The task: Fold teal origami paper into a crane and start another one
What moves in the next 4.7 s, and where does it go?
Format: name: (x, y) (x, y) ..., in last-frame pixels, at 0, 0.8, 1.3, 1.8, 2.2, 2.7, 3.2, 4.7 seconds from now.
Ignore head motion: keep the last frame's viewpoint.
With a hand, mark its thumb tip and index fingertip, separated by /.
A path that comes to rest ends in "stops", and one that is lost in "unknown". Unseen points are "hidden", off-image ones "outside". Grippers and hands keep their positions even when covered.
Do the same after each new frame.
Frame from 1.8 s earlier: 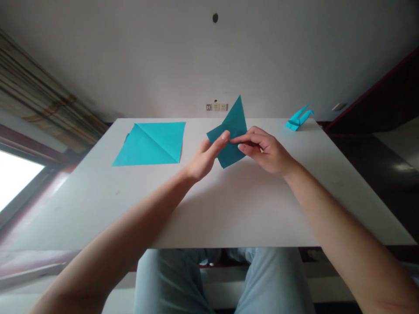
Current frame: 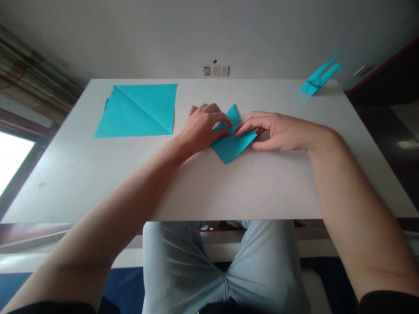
partly folded teal origami paper: (232, 137) (236, 136) (240, 141) (234, 136) stops
left hand: (224, 133)/(228, 127) (230, 156)/(228, 154) (240, 178)/(237, 157) (238, 185)/(235, 147) (236, 196)/(243, 155) (240, 199)/(244, 151) (239, 197)/(244, 159) (234, 205)/(246, 165)
right hand: (248, 149)/(236, 140) (243, 146)/(243, 145) (241, 144)/(248, 141) (248, 146)/(248, 145) (247, 143)/(249, 143) (236, 140)/(246, 137) stops

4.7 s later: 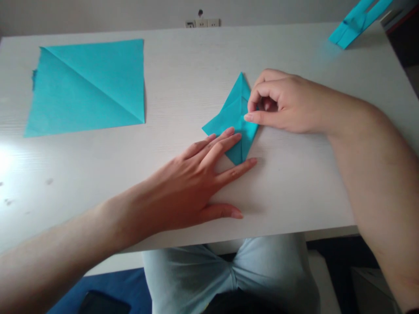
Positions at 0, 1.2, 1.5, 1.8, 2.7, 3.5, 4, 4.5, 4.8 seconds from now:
left hand: (242, 215)/(255, 160) (233, 209)/(247, 156) (233, 207)/(245, 158) (237, 211)/(248, 160) (237, 212)/(250, 159) (231, 201)/(247, 167) (229, 197)/(249, 160) (232, 200)/(249, 165) (231, 203)/(247, 170)
right hand: (236, 127)/(252, 119) (249, 119)/(254, 116) (249, 119)/(254, 116) (247, 119)/(252, 117) (247, 141)/(237, 105) (244, 143)/(237, 107) (243, 122)/(252, 119) stops

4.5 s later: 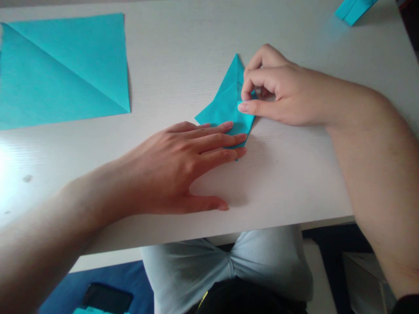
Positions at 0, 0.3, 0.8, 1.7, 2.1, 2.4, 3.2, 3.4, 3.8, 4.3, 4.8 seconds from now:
partly folded teal origami paper: (233, 110) (234, 110) (233, 110) (234, 110) (234, 110) (234, 110) (236, 118) (236, 118) (242, 134) (246, 128) (247, 126)
left hand: (228, 193)/(246, 157) (227, 197)/(244, 162) (227, 196)/(242, 167) (237, 200)/(245, 155) (237, 200)/(243, 157) (238, 200)/(244, 154) (226, 144)/(197, 95) (223, 145)/(202, 103) (218, 146)/(204, 103) (205, 127)/(203, 107) (223, 138)/(218, 119)
right hand: (241, 111)/(248, 106) (238, 110)/(247, 107) (230, 117)/(249, 108) (236, 135)/(234, 95) (245, 116)/(245, 72) (245, 95)/(246, 79) (231, 122)/(231, 97) (232, 123)/(223, 91) (235, 145)/(233, 111) (225, 123)/(229, 96) (236, 110)/(245, 100)

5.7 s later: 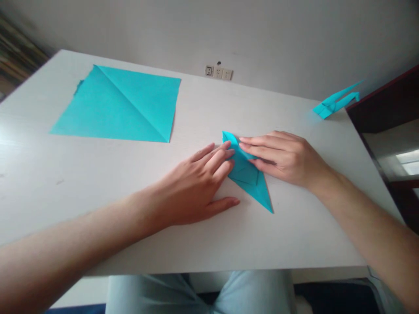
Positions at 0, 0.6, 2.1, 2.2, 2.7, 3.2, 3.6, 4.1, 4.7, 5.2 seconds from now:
partly folded teal origami paper: (247, 168) (248, 176) stops
left hand: (238, 195)/(232, 167) (233, 181)/(242, 170) (237, 190)/(238, 181) (238, 189)/(240, 179) stops
right hand: (252, 158)/(232, 151) (258, 168)/(239, 163) (249, 182)/(240, 179) (250, 181)/(240, 178) (251, 174)/(244, 177) (255, 174)/(243, 175) (252, 172)/(239, 166) (250, 165)/(235, 157) (244, 161)/(230, 144) (248, 154)/(237, 151)

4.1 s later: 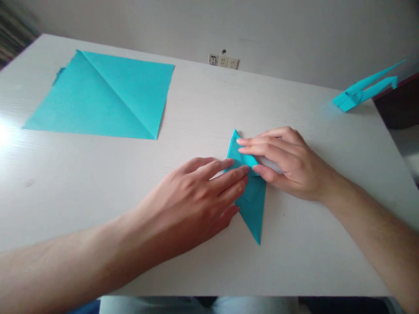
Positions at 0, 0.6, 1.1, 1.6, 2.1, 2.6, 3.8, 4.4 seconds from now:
right hand: (252, 166)/(235, 157) (245, 161)/(230, 141) (250, 154)/(239, 149) (249, 149)/(231, 145) (246, 157)/(234, 147) (259, 175)/(237, 148) (246, 161)/(234, 129) (251, 192)/(244, 154)

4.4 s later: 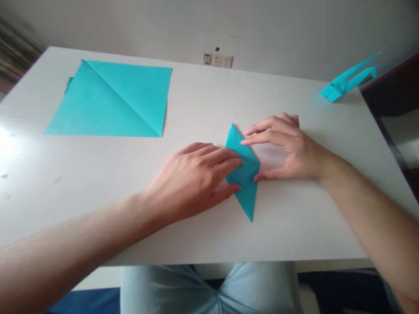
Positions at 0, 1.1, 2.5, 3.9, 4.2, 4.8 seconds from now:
partly folded teal origami paper: (242, 168) (240, 169) (241, 164) (243, 160) stops
left hand: (237, 181)/(240, 167) (232, 172)/(231, 169) (225, 156)/(224, 160) (234, 188)/(245, 165) (228, 186)/(236, 173) (222, 178)/(232, 177)
right hand: (249, 179)/(240, 146) (246, 180)/(244, 176) (244, 164)/(251, 160) (246, 158)/(242, 134) (255, 155)/(248, 133) (241, 162)/(242, 134)

